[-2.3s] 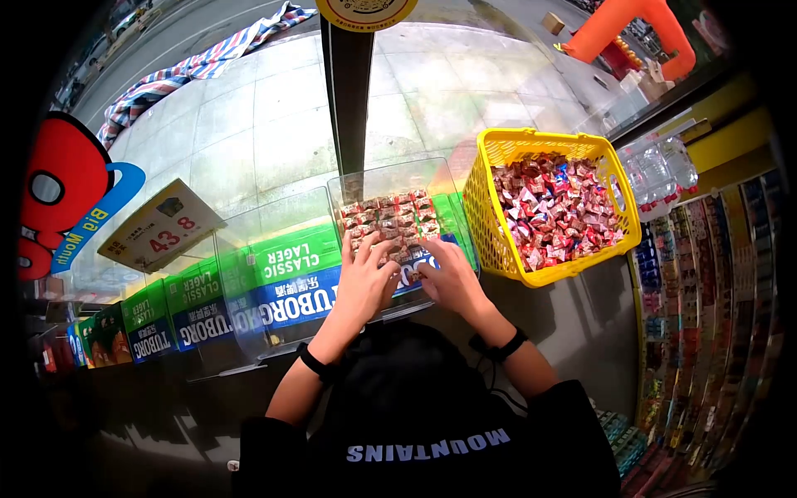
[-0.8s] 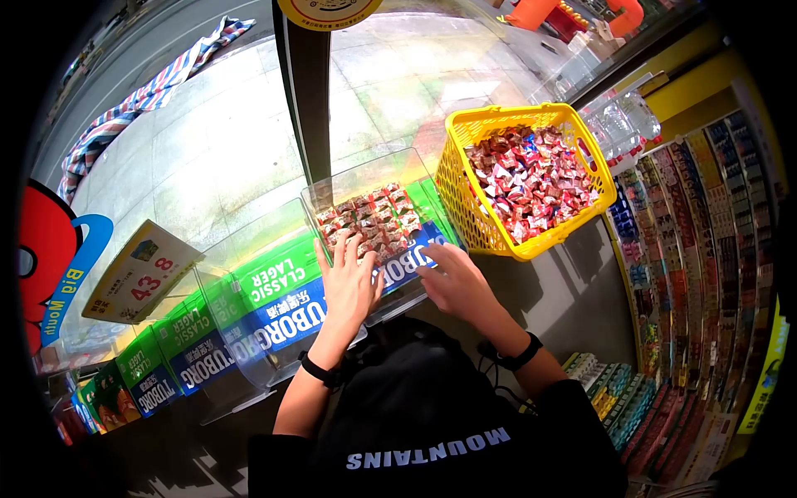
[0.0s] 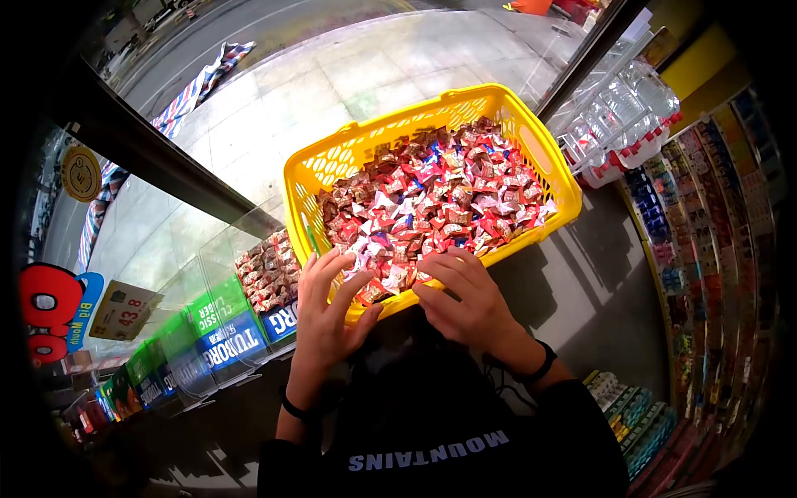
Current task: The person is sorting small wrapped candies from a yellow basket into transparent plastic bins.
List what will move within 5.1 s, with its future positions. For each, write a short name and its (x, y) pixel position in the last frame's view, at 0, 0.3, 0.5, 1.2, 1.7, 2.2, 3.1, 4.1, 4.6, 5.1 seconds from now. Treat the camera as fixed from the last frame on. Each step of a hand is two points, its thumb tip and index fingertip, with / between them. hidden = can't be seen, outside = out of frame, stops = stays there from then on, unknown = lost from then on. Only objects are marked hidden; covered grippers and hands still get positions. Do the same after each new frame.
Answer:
small brown-and-white wrapped candy: hidden hidden hidden (438, 180) (413, 298) (378, 334) (308, 340) (313, 277) hidden hidden
left hand: (377, 304)/(368, 274) (397, 287)/(387, 261) (397, 285)/(388, 260) (396, 283)/(382, 261) (421, 308)/(415, 286) (380, 342)/(374, 326) (309, 347)/(295, 338) (316, 278)/(306, 245) (313, 285)/(302, 251) (303, 309)/(285, 280)
right hand: (426, 304)/(417, 287) (492, 243)/(490, 229) (480, 199)/(477, 188) (441, 188)/(442, 175) (427, 296)/(418, 281) (389, 331)/(377, 317) (306, 341)/(306, 333) (352, 283)/(352, 264) (360, 271)/(360, 256) (371, 201)/(367, 191)

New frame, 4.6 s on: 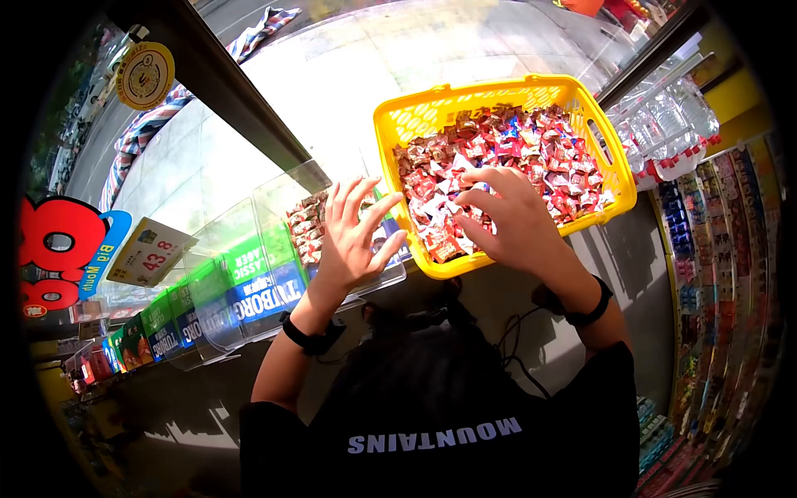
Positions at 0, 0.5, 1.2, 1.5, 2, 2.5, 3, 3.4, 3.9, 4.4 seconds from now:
small brown-and-white wrapped candy: hidden hidden (421, 163) (366, 283) (331, 312) (310, 313) (299, 324) (292, 302) (313, 269) (301, 271)
left hand: (398, 231)/(394, 194) (378, 257)/(364, 224) (345, 270)/(329, 245) (374, 280)/(364, 265) (336, 318)/(330, 305) (308, 323)/(302, 314) (308, 326)/(302, 315) (292, 308)/(288, 304) (284, 301)/(280, 294) (288, 305)/(279, 290)
right hand: (461, 219)/(464, 203) (448, 162)/(445, 153) (428, 165)/(428, 158) (380, 289)/(367, 273) (342, 316)/(335, 306) (319, 311)/(311, 307) (306, 329)/(300, 324) (304, 313)/(292, 300) (319, 284)/(318, 276) (306, 273)/(304, 262)

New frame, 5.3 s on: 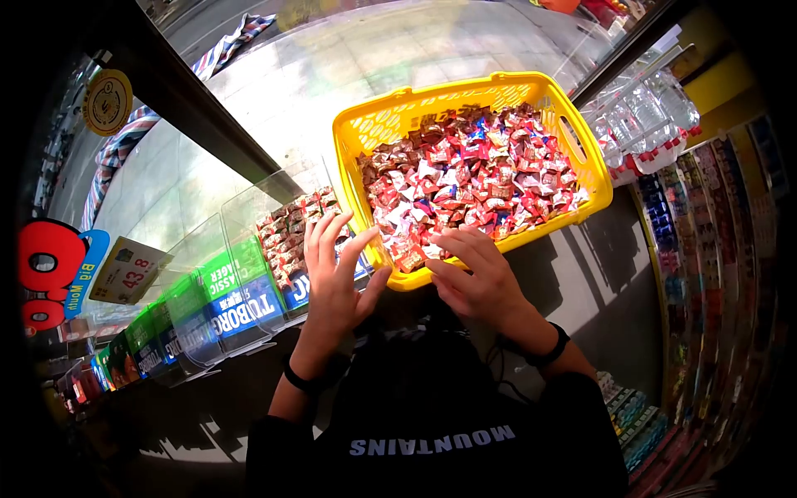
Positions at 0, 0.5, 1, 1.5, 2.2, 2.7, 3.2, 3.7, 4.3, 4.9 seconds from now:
small brown-and-white wrapped candy: hidden hidden hidden (469, 217) (467, 254) (401, 295) (309, 320) (292, 320) (291, 273) (289, 272)
left hand: (387, 268)/(373, 230) (420, 255)/(423, 224) (403, 259)/(411, 246) (461, 223)/(463, 219) (441, 267)/(451, 258) (398, 305)/(398, 280) (308, 330)/(302, 315) (290, 328)/(284, 315) (276, 317)/(261, 281) (276, 316)/(263, 283)
right hand: (438, 276)/(433, 262) (502, 220)/(503, 206) (497, 214)/(500, 200) (498, 217)/(502, 201) (485, 246)/(483, 240) (424, 288)/(415, 282) (330, 314)/(314, 299) (302, 326)/(292, 310) (299, 279)/(294, 271) (295, 279)/(293, 272)

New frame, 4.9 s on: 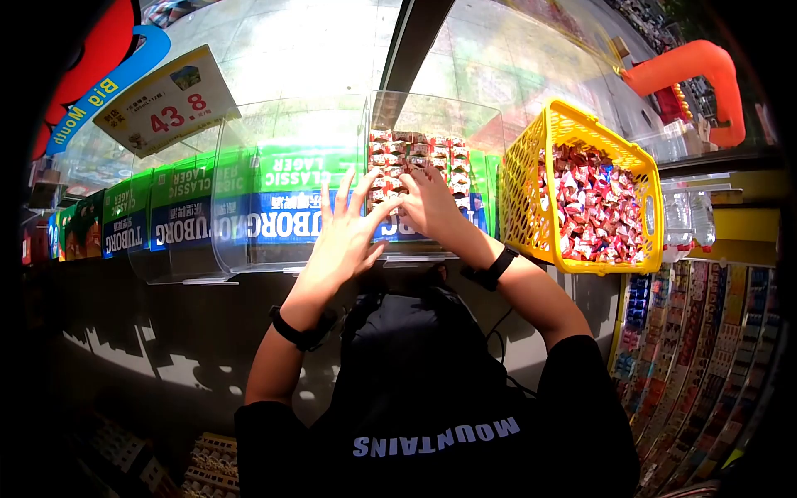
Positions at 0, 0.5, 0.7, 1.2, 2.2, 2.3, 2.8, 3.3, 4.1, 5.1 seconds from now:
small brown-and-white wrapped candy: hidden hidden hidden hidden (530, 284) (492, 282) (433, 265) (435, 241) (423, 215) (420, 211)
left hand: (380, 244)/(398, 200) (403, 235)/(413, 202) (438, 236)/(453, 201) (544, 246)/(569, 209) (493, 266)/(509, 233) (476, 271)/(494, 239) (417, 268)/(423, 259) (426, 245)/(423, 237) (387, 204)/(401, 186) (389, 208)/(401, 183)
right hand: (403, 212)/(405, 204) (454, 256)/(452, 238) (513, 270)/(517, 253) (597, 237)/(604, 219) (527, 289)/(538, 271) (495, 286)/(504, 267) (435, 273)/(440, 256) (446, 242)/(447, 236) (432, 222)/(427, 207) (436, 231)/(431, 213)

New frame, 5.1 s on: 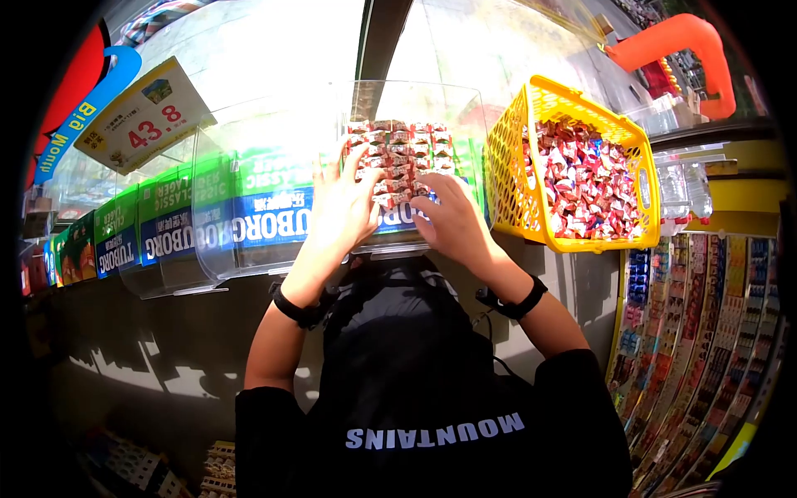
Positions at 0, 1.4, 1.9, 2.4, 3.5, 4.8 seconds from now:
small brown-and-white wrapped candy: hidden (568, 218) (583, 199) (533, 229) (427, 220) (402, 194)
left hand: (369, 199)/(379, 173) (545, 212)/(557, 179) (557, 218)/(564, 181) (515, 236)/(523, 223) (410, 227)/(409, 221) (381, 195)/(379, 171)
right hand: (419, 219)/(412, 201) (576, 233)/(566, 219) (587, 206)/(585, 200) (548, 237)/(550, 222) (436, 230)/(437, 217) (427, 196)/(426, 186)

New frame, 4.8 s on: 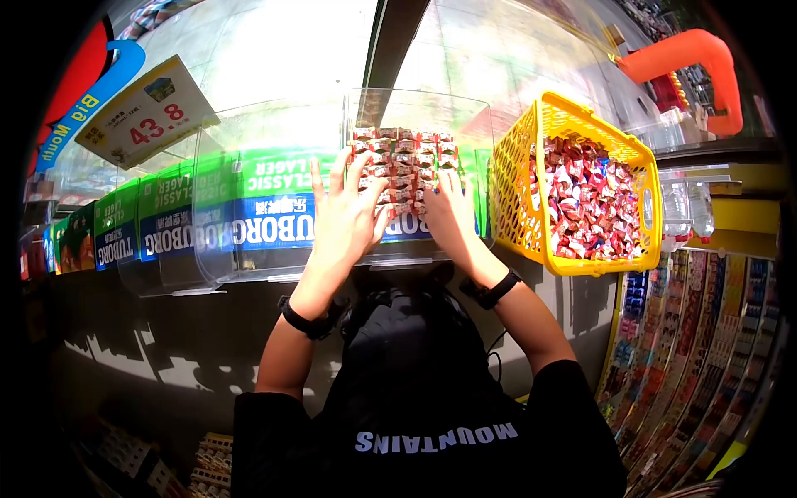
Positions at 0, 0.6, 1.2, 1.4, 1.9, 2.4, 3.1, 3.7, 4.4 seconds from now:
small brown-and-white wrapped candy: hidden hidden hidden hidden (574, 225) (558, 273) (455, 205) (453, 201) hidden
left hand: (384, 208)/(382, 184) (416, 209)/(418, 173) (554, 243)/(570, 206) (555, 245)/(564, 206) (533, 252)/(541, 225) (549, 284)/(556, 262) (458, 214)/(456, 204) (451, 216)/(458, 189) (519, 202)/(523, 176)
right hand: (430, 208)/(429, 198) (498, 290)/(501, 270) (609, 231)/(612, 220) (569, 234)/(561, 217) (581, 223)/(581, 221) (570, 281)/(577, 271) (556, 264)/(570, 250) (559, 263)/(571, 252) (632, 233)/(639, 222)

